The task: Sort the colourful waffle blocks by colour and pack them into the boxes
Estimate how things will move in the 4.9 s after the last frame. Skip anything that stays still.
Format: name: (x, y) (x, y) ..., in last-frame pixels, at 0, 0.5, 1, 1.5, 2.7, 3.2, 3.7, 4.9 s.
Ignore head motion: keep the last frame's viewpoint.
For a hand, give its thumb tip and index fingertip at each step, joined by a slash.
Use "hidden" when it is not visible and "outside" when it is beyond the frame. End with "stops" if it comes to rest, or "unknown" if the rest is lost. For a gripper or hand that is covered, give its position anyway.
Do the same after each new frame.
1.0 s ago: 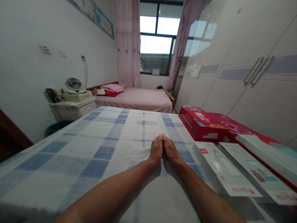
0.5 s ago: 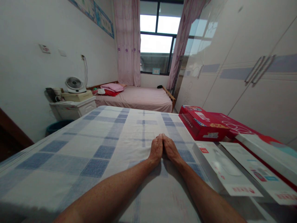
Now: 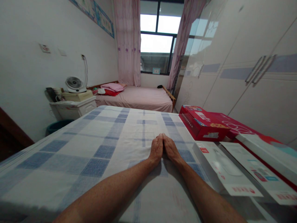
small white cardboard box with grey interior: (223, 189) (223, 189) (223, 189) (223, 189) (223, 189) (210, 171) (168, 146) hidden
white card lid with red logo: (223, 168) (223, 168) (223, 168) (223, 168) (223, 168) (218, 163) (176, 137) (160, 125)
left hand: (164, 133)/(167, 142) (163, 133)/(167, 142) (163, 133)/(167, 142) (163, 133)/(167, 140) (164, 133)/(170, 147) (165, 134)/(171, 148) (160, 134)/(167, 134) unknown
right hand: (163, 134)/(159, 142) (163, 134)/(159, 142) (163, 135)/(159, 142) (163, 134)/(158, 142) (212, 160)/(228, 145) (217, 174)/(222, 161) (176, 146)/(180, 135) (164, 134)/(165, 132)

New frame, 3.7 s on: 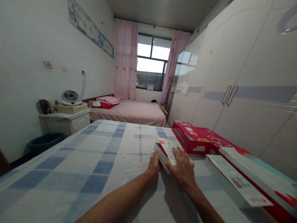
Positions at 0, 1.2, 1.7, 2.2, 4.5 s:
small white cardboard box with grey interior: (163, 159) hidden (86, 145) (87, 127) (119, 129)
white card lid with red logo: (170, 151) (156, 140) (154, 143) (153, 141) (127, 130)
orange waffle blocks: hidden hidden (93, 152) (87, 152) (87, 152)
right hand: (170, 160)/(173, 149) (159, 148)/(160, 146) (157, 153)/(157, 147) (157, 151)/(156, 146) (135, 141)/(138, 133)

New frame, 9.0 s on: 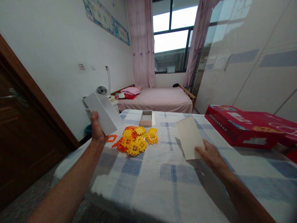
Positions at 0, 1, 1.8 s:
small white cardboard box: (104, 114) (161, 139) (164, 109)
white card lid with product picture: (190, 138) (160, 117) (160, 117)
left hand: (96, 110)/(105, 108) (156, 133)/(163, 133) (163, 137)/(169, 136)
right hand: (195, 147)/(194, 145) (162, 149)/(168, 133) (165, 109)/(172, 105)

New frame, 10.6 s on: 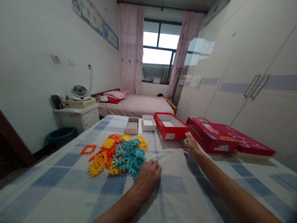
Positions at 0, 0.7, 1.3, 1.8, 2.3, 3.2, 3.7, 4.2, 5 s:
left hand: (157, 173)/(157, 171) (186, 181)/(185, 179) (189, 186)/(187, 185) (188, 186)/(186, 185) (186, 183)/(185, 184) (184, 180)/(186, 185) (184, 180)/(185, 183) stops
right hand: (185, 133)/(182, 134) (215, 135)/(213, 132) unknown

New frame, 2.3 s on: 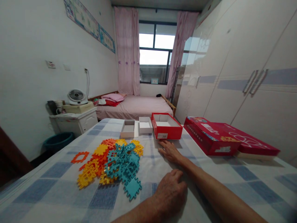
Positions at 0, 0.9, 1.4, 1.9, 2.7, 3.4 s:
crimson printed box with hinged lid: (210, 136) (207, 135) (207, 134) (208, 134) (207, 136) (238, 188)
left hand: (185, 190)/(185, 191) (183, 188)/(185, 193) (182, 188)/(184, 191) (183, 188)/(186, 190) (182, 189)/(184, 190) (197, 195)/(216, 188)
right hand: (160, 148)/(158, 143) (211, 141)/(212, 140) (202, 138)/(204, 136) (198, 136)/(199, 133) (203, 136)/(205, 134) (234, 204)/(223, 199)

